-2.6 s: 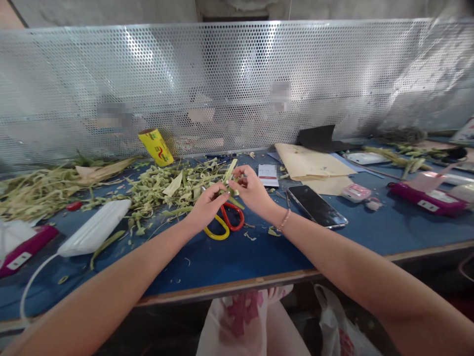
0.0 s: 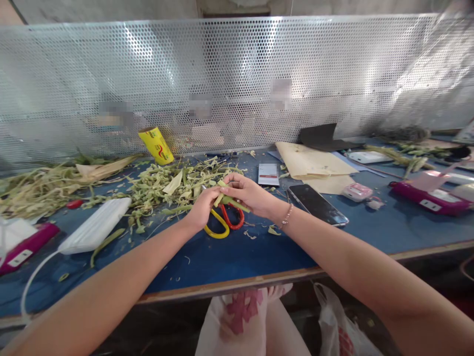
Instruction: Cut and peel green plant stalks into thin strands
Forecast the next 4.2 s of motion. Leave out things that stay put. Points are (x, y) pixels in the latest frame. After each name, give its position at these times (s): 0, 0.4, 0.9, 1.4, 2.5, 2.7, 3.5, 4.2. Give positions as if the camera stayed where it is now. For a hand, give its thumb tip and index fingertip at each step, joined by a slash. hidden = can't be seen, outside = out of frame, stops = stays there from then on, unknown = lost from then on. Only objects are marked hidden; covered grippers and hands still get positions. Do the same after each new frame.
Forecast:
green plant strip: (226, 197) (228, 194) (231, 191) (233, 190) (236, 186) (234, 187) (234, 187) (231, 189)
left hand: (225, 193)/(227, 201) (220, 193)/(223, 194) (221, 192)/(219, 192) (231, 192)/(222, 191) (229, 189)/(225, 192) (226, 187)/(225, 190) (224, 187)/(230, 187) (225, 187)/(230, 187)
right hand: (220, 188)/(226, 185) (223, 181)/(231, 185) (230, 180)/(234, 182) (232, 183)/(235, 182) (232, 181)/(230, 180) (229, 181)/(229, 182) (229, 176)/(232, 181) (229, 185)/(230, 186)

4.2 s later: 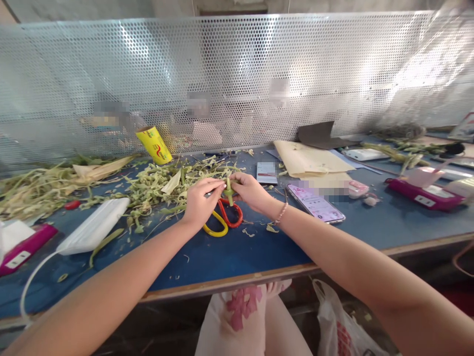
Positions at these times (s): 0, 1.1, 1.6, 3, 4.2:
left hand: (223, 186)/(228, 186) (221, 186)/(222, 186) (217, 183)/(217, 187) stops
right hand: (227, 184)/(228, 185) (228, 178)/(216, 176) (229, 181)/(218, 172) (229, 174)/(231, 184) (225, 181)/(228, 188)

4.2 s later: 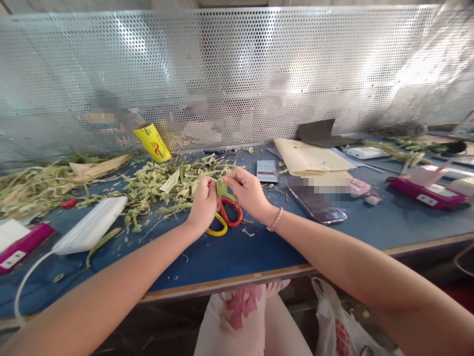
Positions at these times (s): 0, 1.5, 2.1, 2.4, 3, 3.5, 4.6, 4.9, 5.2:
green plant strip: (221, 189) (225, 187) (226, 185) (227, 184) (229, 180) (225, 181) (224, 184) stops
left hand: (215, 180)/(215, 187) (216, 183)/(216, 186) (219, 181)/(216, 187) (216, 179)/(213, 185) (214, 178)/(211, 184) (211, 180)/(209, 184) (222, 178)/(222, 182) stops
right hand: (224, 179)/(228, 187) (227, 174)/(238, 186) (229, 172)/(242, 183) (233, 166)/(234, 178) (240, 159)/(235, 167) (232, 168)/(236, 180) (228, 176)/(233, 185) stops

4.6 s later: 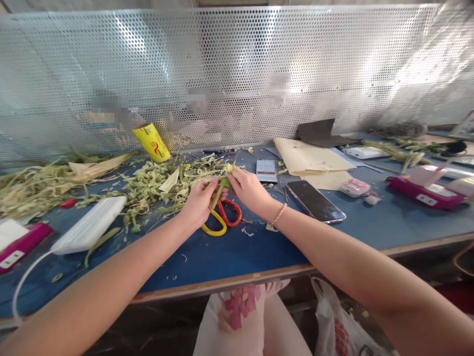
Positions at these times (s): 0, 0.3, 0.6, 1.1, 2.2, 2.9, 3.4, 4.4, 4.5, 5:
green plant strip: (223, 184) (221, 184) (220, 184) (217, 190) (217, 183) (219, 182) (219, 183) (213, 181) stops
left hand: (221, 177)/(222, 182) (217, 175)/(221, 183) (215, 174)/(221, 179) (218, 178)/(216, 188) (206, 169)/(204, 183) (210, 171)/(206, 183) (217, 175)/(213, 183) (208, 172)/(201, 184) stops
right hand: (228, 176)/(232, 185) (226, 177)/(230, 185) (224, 178)/(231, 186) (219, 185)/(225, 192) (225, 172)/(227, 184) (226, 173)/(233, 183) (219, 176)/(225, 184) (219, 176)/(220, 185) stops

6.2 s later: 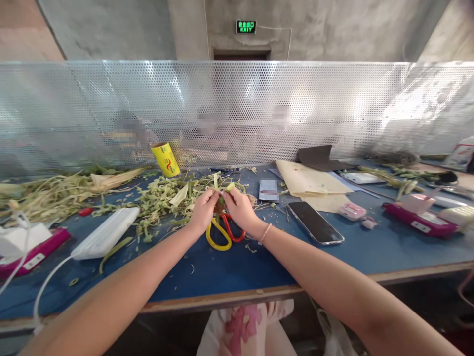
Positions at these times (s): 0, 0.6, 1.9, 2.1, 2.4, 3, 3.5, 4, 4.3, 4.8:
left hand: (221, 193)/(219, 201) (216, 188)/(212, 197) (216, 188)/(214, 196) (216, 194)/(213, 194) (218, 195)/(215, 194) (223, 194)/(217, 198) (222, 193)/(216, 197) (221, 192)/(215, 193) (216, 189)/(213, 188) (225, 196)/(223, 205)
right hand: (223, 194)/(225, 201) (221, 195)/(220, 201) (224, 193)/(227, 196) (224, 201)/(225, 204) (223, 202)/(227, 208) (218, 199)/(228, 206) (218, 200)/(222, 207) (224, 205)/(222, 201) (226, 199)/(223, 202) (229, 196)/(226, 202)

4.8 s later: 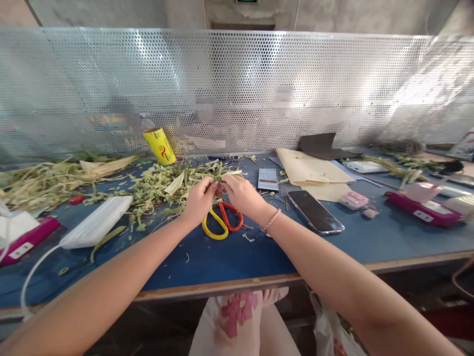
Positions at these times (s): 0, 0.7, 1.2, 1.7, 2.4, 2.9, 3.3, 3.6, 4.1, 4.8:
left hand: (220, 183)/(218, 193) (220, 185)/(216, 192) (218, 183)/(216, 189) (212, 183)/(217, 183) (226, 184)/(222, 195) (216, 182)/(217, 187) stops

